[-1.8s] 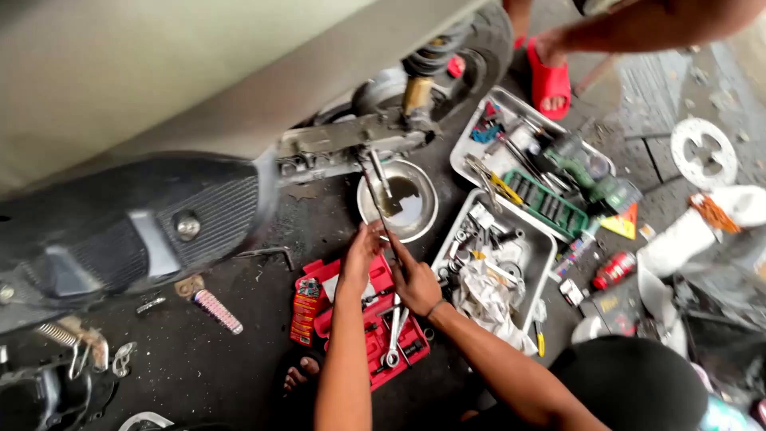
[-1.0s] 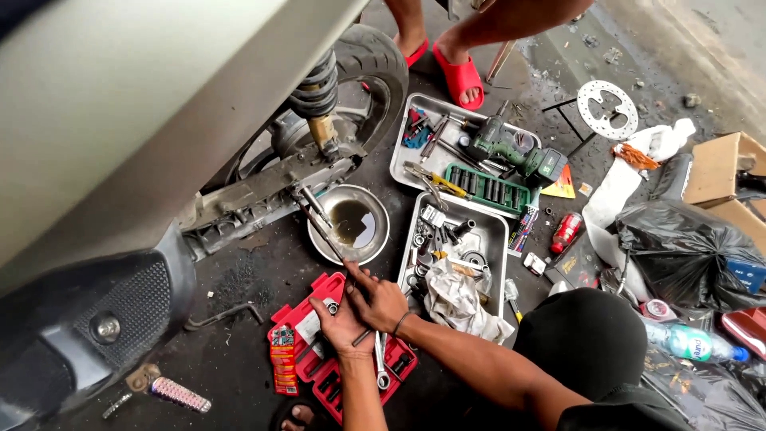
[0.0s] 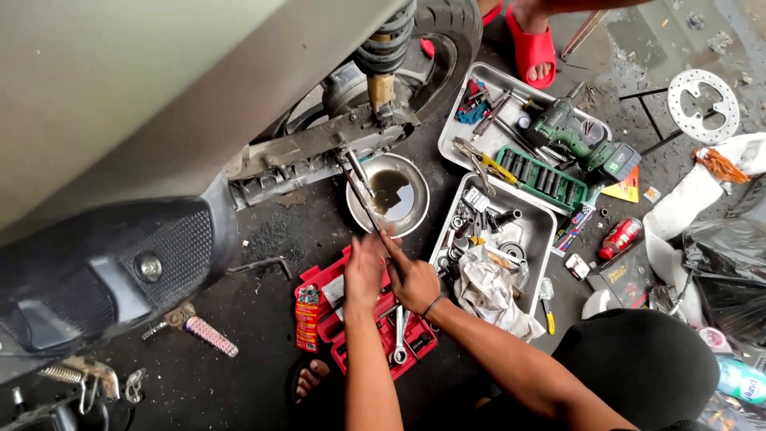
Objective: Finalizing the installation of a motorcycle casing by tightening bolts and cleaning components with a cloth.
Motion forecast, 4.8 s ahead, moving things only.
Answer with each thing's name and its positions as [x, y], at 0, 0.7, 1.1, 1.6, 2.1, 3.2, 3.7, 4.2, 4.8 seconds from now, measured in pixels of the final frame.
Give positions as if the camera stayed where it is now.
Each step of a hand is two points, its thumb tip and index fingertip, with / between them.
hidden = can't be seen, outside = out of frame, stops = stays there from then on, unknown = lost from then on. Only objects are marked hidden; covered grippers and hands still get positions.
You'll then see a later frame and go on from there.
T-handle socket wrench: [376, 223] [398, 214] [400, 205] [402, 208] [404, 208] [401, 206] [424, 198] [425, 191] [430, 188]
left hand: [351, 240]/[376, 221] [383, 174]/[376, 165] [381, 175]/[375, 163] [384, 232]/[412, 225] [374, 238]/[416, 227] [381, 172]/[370, 158] [403, 159]/[391, 146] [407, 156]/[394, 141] [407, 171]/[403, 166]
right hand: [389, 263]/[381, 233] [408, 252]/[401, 220] [414, 246]/[402, 217] [411, 243]/[404, 213] [415, 242]/[406, 216] [418, 246]/[411, 214] [436, 232]/[431, 203] [438, 229]/[433, 199] [443, 221]/[437, 195]

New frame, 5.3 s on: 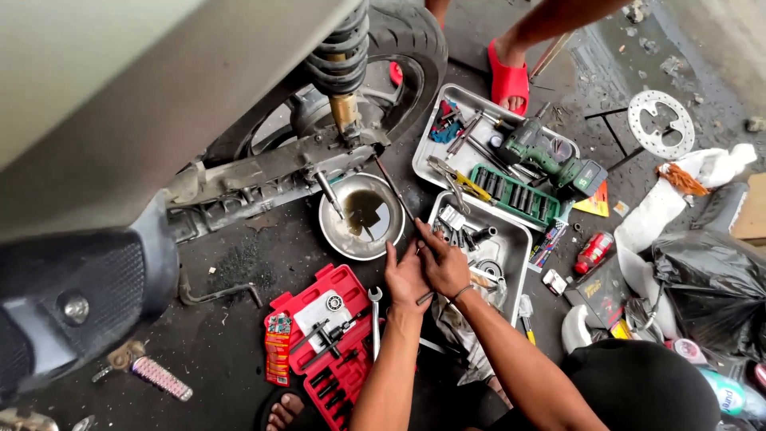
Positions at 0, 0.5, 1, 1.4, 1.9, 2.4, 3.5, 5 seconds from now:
T-handle socket wrench: [408, 212] [410, 213] [402, 208] [400, 224] [402, 212] [401, 213] [425, 221] [422, 216]
left hand: [385, 239]/[417, 222] [381, 245]/[423, 226] [386, 203]/[395, 195] [373, 168]/[378, 167] [368, 160]/[372, 153] [368, 161]/[373, 155] [410, 254]/[446, 234] [417, 243]/[439, 226]
right hand: [420, 246]/[412, 220] [422, 244]/[415, 220] [418, 249]/[413, 222] [415, 260]/[406, 231] [423, 252]/[414, 221] [421, 254]/[413, 223] [429, 251]/[423, 222] [431, 248]/[424, 219]

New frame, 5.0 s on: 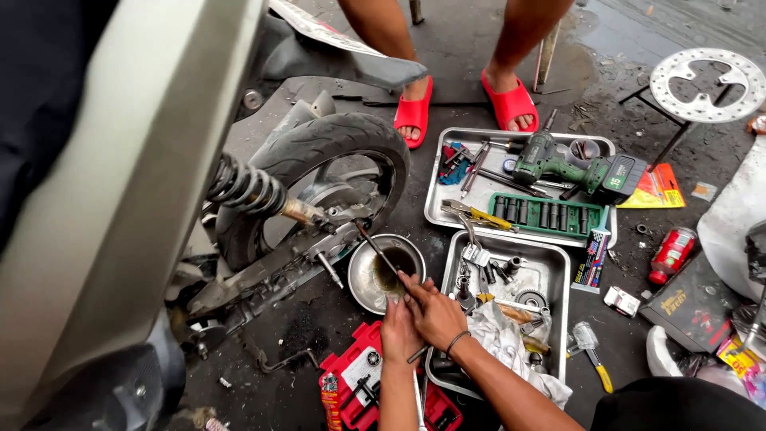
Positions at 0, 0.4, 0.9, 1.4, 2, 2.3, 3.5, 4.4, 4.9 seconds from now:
T-handle socket wrench: [395, 271] [393, 272] [374, 282] [373, 285] [361, 288] [362, 287] [351, 323] [339, 314] [342, 312]
left hand: [389, 296]/[416, 275] [356, 229]/[365, 227] [342, 242]/[349, 237] [377, 322]/[383, 299] [367, 332]/[402, 330] [367, 330]/[400, 330] [323, 273]/[318, 266] [313, 328]/[328, 310] [321, 371]/[354, 328]
right hand: [407, 297]/[400, 272] [410, 307]/[396, 280] [391, 320]/[378, 291] [396, 319]/[378, 301] [386, 319]/[382, 291] [390, 318]/[385, 291] [359, 356]/[344, 324] [352, 349]/[340, 317] [356, 348]/[345, 316]

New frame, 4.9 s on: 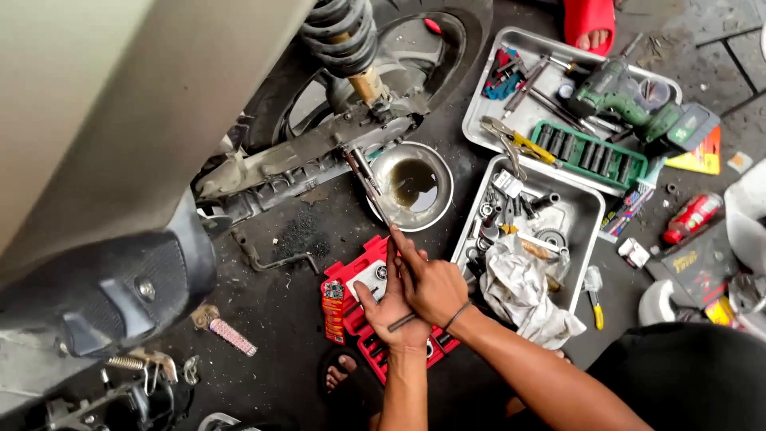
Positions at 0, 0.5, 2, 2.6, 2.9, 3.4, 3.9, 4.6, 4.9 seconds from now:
T-handle socket wrench: [388, 223] [387, 224] [457, 310] [495, 269] [485, 306] [588, 292] [565, 224] [561, 232] [561, 232]
stained white cloth: [524, 293] [524, 293] [524, 293] [524, 293] [524, 293] [524, 293] [524, 293] [549, 289] [564, 313]
left hand: [353, 283]/[392, 241] [352, 283]/[385, 243] [385, 223]/[397, 227] [403, 206]/[422, 218] [394, 220]/[405, 236] [494, 260]/[498, 260] [519, 209]/[525, 205] [560, 145]/[565, 146] [589, 170]/[585, 169]
right hand: [400, 264]/[390, 227] [397, 260]/[393, 229] [497, 373]/[473, 314] [548, 317]/[512, 276] [532, 351]/[516, 319] [601, 312]/[602, 296] [552, 251]/[564, 233] [583, 327]/[588, 320] [607, 319]/[597, 325]

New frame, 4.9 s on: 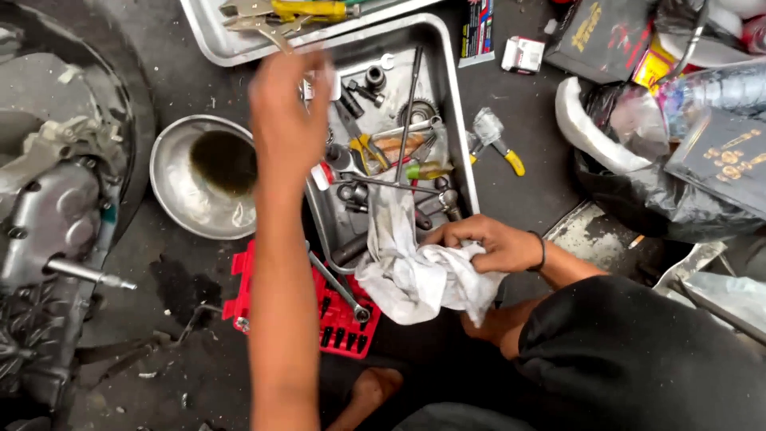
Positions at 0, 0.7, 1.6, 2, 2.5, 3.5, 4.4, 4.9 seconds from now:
stained white cloth: [421, 273] [425, 285] [263, 285] [240, 289] [239, 288] [225, 291] [221, 303] [217, 298]
left hand: [325, 68]/[327, 61] [368, 303]/[376, 318] [178, 301]/[204, 269] [170, 303]/[193, 272] [158, 303]/[178, 274] [132, 318]/[149, 287] [138, 336]/[155, 298] [123, 329]/[142, 297]
right hand: [462, 264]/[467, 257] [458, 275]/[448, 249] [141, 221]/[147, 211] [125, 198]/[133, 188] [117, 208]/[109, 200] [109, 210]/[114, 206] [103, 231]/[108, 212] [115, 215]/[122, 209]

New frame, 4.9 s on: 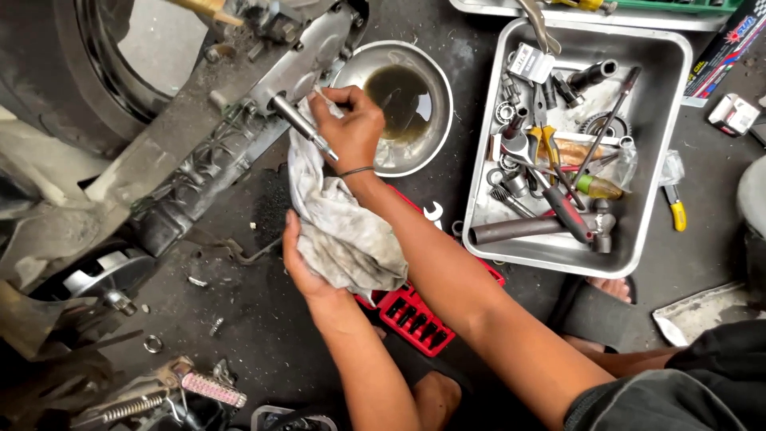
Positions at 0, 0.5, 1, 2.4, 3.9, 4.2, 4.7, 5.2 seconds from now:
stained white cloth: [340, 227] [333, 225] [346, 235] [328, 221] [436, 242] [411, 211] [355, 193] [332, 188]
left hand: [290, 206]/[305, 187] [292, 219]/[307, 196] [304, 221]/[317, 200] [292, 222]/[299, 202] [452, 280]/[407, 230] [413, 187]/[394, 185] [360, 196]/[345, 190] [346, 198]/[336, 190]
right hand: [315, 96]/[323, 94] [307, 106]/[307, 113] [322, 97]/[326, 100] [287, 122]/[292, 123] [424, 196]/[425, 186] [398, 187]/[388, 159] [327, 90]/[341, 85] [313, 116]/[336, 94]

